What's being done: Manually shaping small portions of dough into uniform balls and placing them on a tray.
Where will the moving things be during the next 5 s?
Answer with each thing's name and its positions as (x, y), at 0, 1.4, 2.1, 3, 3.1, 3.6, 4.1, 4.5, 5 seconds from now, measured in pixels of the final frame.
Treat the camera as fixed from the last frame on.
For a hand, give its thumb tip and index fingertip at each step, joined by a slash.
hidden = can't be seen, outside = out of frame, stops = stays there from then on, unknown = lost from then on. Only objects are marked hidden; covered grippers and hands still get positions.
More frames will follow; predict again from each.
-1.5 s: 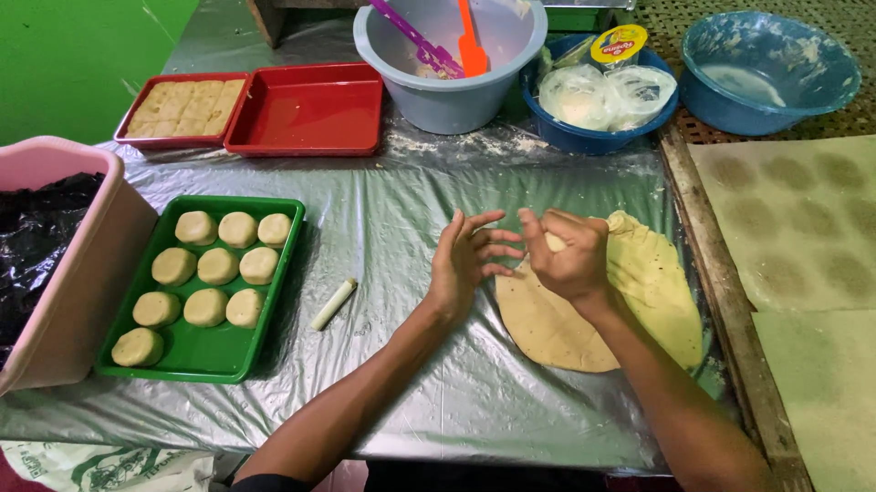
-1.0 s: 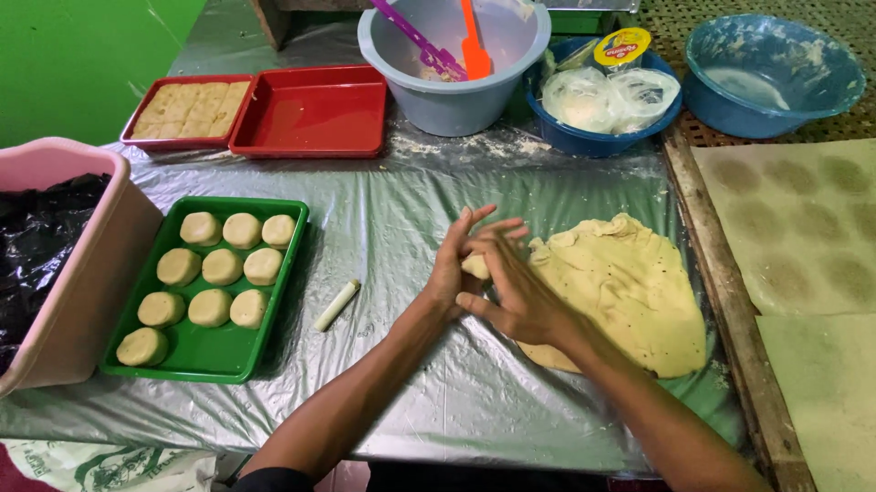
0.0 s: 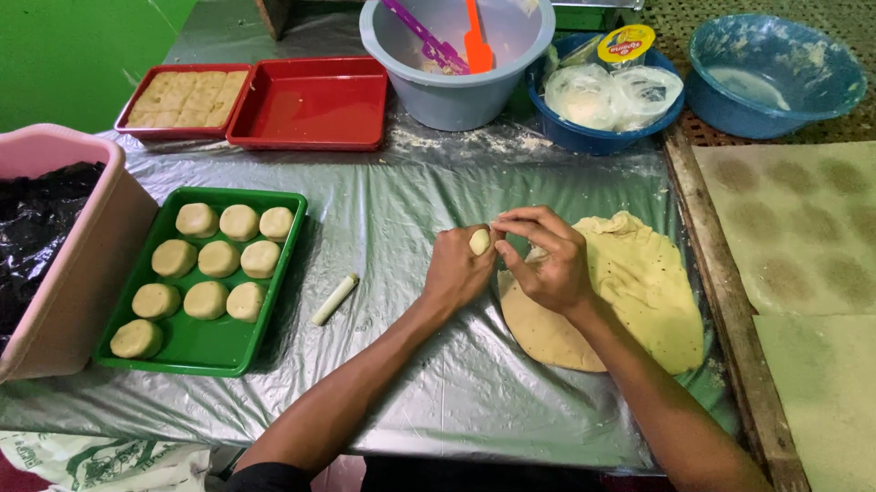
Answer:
small pale dough ball: (478, 243) (490, 245) (484, 248) (488, 252) (486, 251) (495, 258) (488, 238) (477, 247) (461, 260)
left hand: (495, 235)/(483, 257) (497, 252)/(481, 257) (499, 227)/(497, 268) (486, 223)/(503, 263) (483, 223)/(500, 263) (495, 232)/(505, 261) (470, 206)/(504, 216) (455, 204)/(531, 234) (438, 194)/(496, 203)
right hand: (495, 244)/(493, 227) (490, 246)/(488, 236) (553, 222)/(550, 219) (541, 240)/(538, 229) (541, 237)/(538, 226) (542, 222)/(537, 222) (524, 232)/(521, 202) (504, 244)/(496, 241) (444, 283)/(446, 246)

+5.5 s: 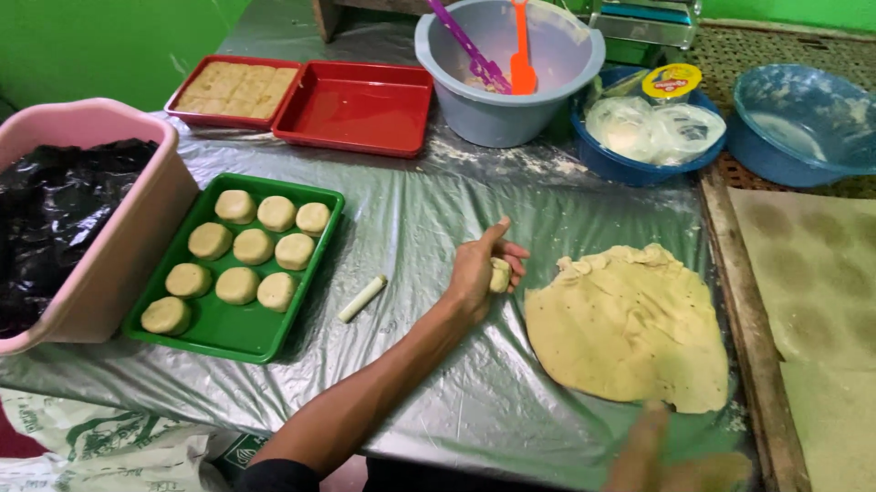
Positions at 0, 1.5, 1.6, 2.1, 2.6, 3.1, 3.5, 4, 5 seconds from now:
small pale dough ball: (498, 275) (480, 217) (490, 231) (508, 213) (521, 237) (527, 246) (524, 248) (526, 245) (533, 241)
left hand: (502, 220)/(523, 255) (507, 207)/(503, 229) (503, 203)/(503, 224) (532, 218)/(513, 217) (537, 244)/(532, 241) (531, 232)/(530, 234) (534, 258)/(530, 242) (531, 237)/(527, 234) (529, 225)/(527, 212)
right hand: (601, 437)/(592, 399) (512, 213)/(509, 193) (506, 233)/(508, 189) (508, 236)/(515, 196) (517, 243)/(509, 208) (498, 250)/(502, 222) (502, 269)/(500, 189) (498, 262)/(507, 185) (503, 246)/(505, 223)

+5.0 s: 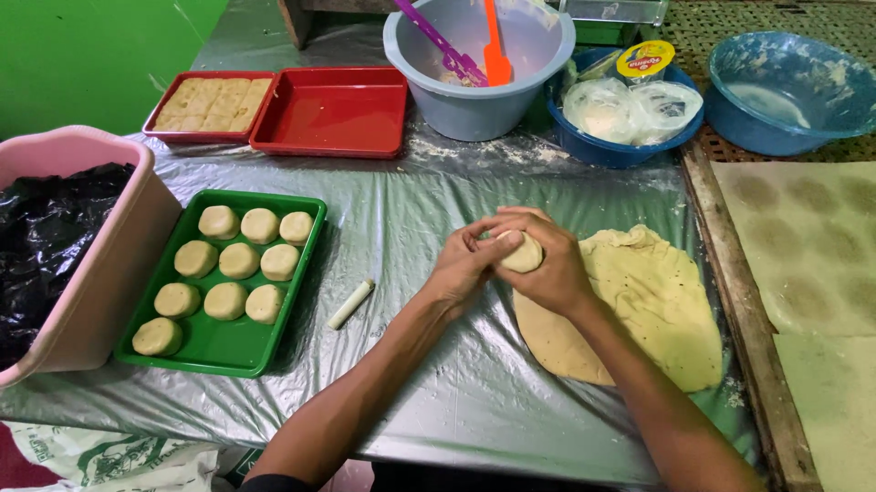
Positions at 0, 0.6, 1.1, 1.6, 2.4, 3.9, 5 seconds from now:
small pale dough ball: (520, 251) (515, 251) (509, 250) (511, 239) (502, 243) (508, 256) (513, 256)
left hand: (516, 235)/(514, 222) (526, 261)/(507, 207) (512, 236)/(499, 207) (527, 247)/(517, 230) (522, 245)/(515, 242) (526, 249)/(520, 250) (522, 259)/(516, 254)
right hand: (490, 259)/(490, 236) (494, 267)/(488, 238) (486, 268)/(484, 226) (504, 251)/(502, 212) (487, 260)/(493, 216) (483, 267)/(488, 206) (479, 267)/(482, 239)

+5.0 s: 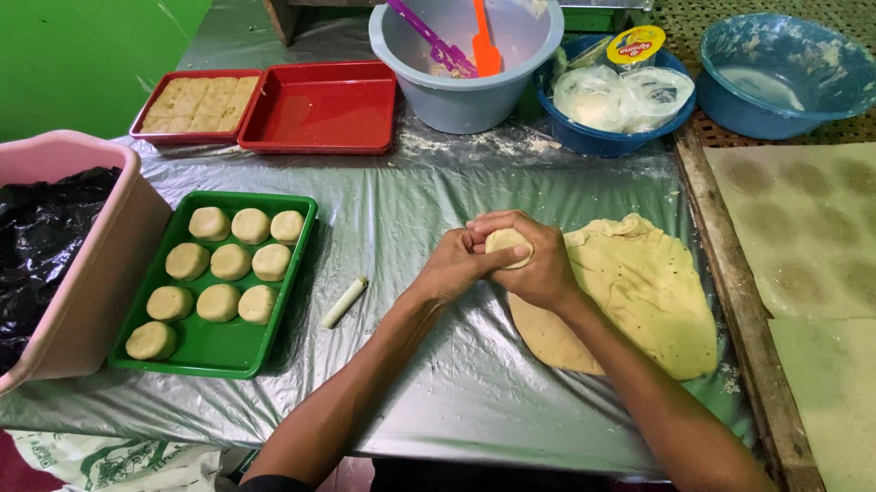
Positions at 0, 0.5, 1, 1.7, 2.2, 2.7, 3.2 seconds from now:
small pale dough ball: (508, 247) (512, 246) (502, 235) (503, 235) (506, 243) (508, 242) (495, 225)
left hand: (517, 250)/(511, 245) (509, 240)/(482, 202) (500, 220)/(480, 195) (508, 233)/(506, 227) (518, 252)/(512, 235) (518, 251)/(510, 238) (515, 240)/(502, 217)
right hand: (473, 259)/(476, 231) (485, 258)/(491, 194) (481, 263)/(480, 211) (484, 256)/(487, 202) (488, 253)/(481, 203) (488, 243)/(481, 219) (494, 240)/(489, 204)

